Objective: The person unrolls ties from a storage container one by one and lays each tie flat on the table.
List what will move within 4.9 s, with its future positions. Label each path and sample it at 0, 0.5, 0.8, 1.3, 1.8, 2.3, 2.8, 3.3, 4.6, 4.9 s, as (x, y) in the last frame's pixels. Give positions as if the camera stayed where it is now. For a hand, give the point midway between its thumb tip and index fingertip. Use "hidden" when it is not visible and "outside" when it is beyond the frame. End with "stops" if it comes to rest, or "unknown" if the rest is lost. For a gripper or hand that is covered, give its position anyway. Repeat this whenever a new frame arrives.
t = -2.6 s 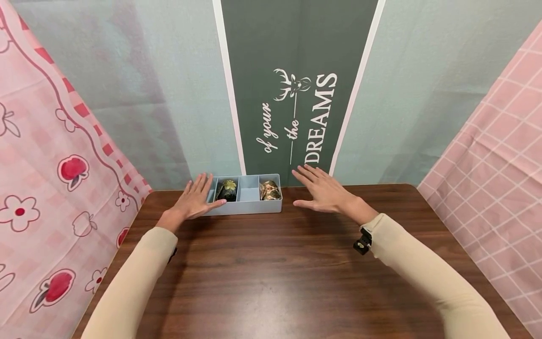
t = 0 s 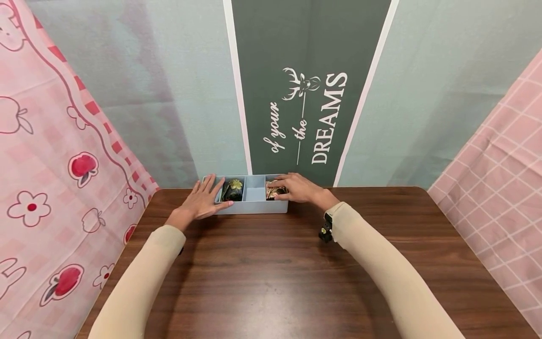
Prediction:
cream floral patterned tie: (275, 192) (275, 192) (275, 191) (275, 190) (276, 188) (277, 185) (285, 184) (293, 193) (313, 231) (318, 238)
right hand: (275, 193) (276, 194) (278, 192) (278, 188) (280, 183) (282, 180) (291, 179) (300, 188) (320, 229) (323, 236)

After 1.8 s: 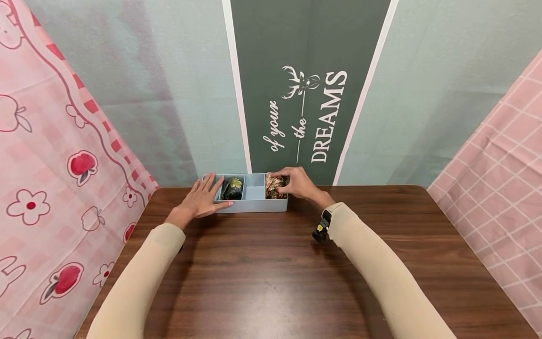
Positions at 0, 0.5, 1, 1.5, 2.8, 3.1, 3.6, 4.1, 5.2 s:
cream floral patterned tie: (275, 186) (277, 183) (284, 183) (292, 192) (313, 230) (317, 237) (319, 245) (318, 246) (314, 247)
right hand: (279, 182) (282, 179) (291, 178) (299, 187) (319, 228) (323, 235) (323, 244) stops

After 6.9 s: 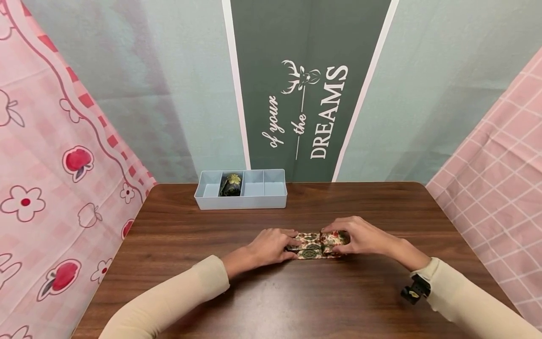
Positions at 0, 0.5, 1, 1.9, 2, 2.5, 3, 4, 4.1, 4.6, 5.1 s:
cream floral patterned tie: (316, 245) (319, 245) (321, 244) (327, 245) (327, 245) (325, 245) (326, 245) (329, 245) (330, 246) stops
left hand: (306, 253) (301, 252) (314, 249) (326, 252) (325, 252) (318, 251) (314, 252) (324, 249) (327, 249) (335, 252) (335, 252)
right hand: (334, 243) (347, 243) (344, 245) (345, 242) (346, 242) (357, 243) (362, 244) (360, 245) (360, 245) (360, 243) (364, 246)

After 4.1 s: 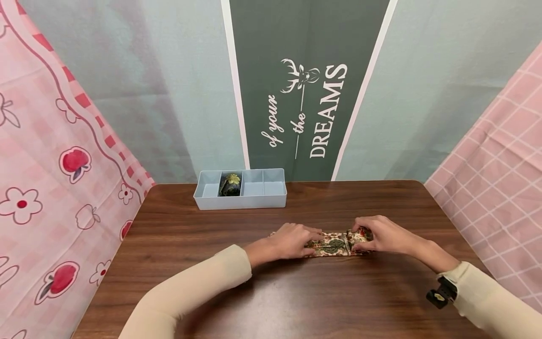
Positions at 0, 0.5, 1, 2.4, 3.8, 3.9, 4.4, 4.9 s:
left hand: (328, 248) (335, 251) (335, 251) (322, 252) (325, 247) (330, 246) (345, 247) (344, 248)
right hand: (360, 244) (360, 242) (365, 245) (380, 246) (386, 242) (385, 242) (383, 242) (381, 240)

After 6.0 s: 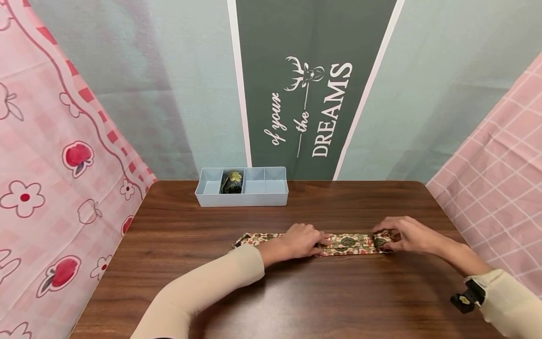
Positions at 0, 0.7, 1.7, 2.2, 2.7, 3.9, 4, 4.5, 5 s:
cream floral patterned tie: (334, 245) (326, 244) (316, 244) (319, 244) (332, 245) (332, 245) (332, 245) (328, 244) (321, 244)
left hand: (336, 251) (328, 251) (318, 251) (323, 248) (340, 247) (337, 250) (336, 250) (331, 251) (324, 251)

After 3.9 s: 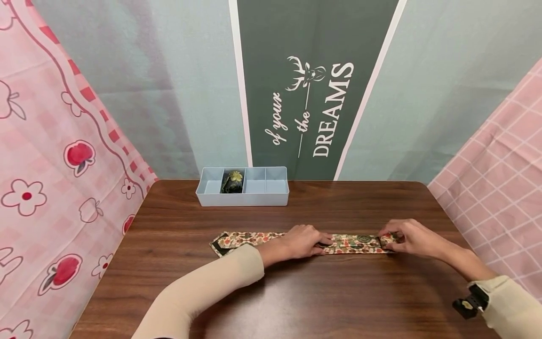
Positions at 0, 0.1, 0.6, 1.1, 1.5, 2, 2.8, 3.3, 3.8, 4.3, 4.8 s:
cream floral patterned tie: (333, 245) (333, 245) (328, 245) (321, 244) (319, 244) (328, 245) (340, 245) (339, 244) (332, 244) (325, 244) (320, 244)
left hand: (338, 250) (336, 251) (331, 251) (325, 251) (322, 251) (337, 247) (348, 249) (344, 249) (337, 249) (328, 250) (325, 249)

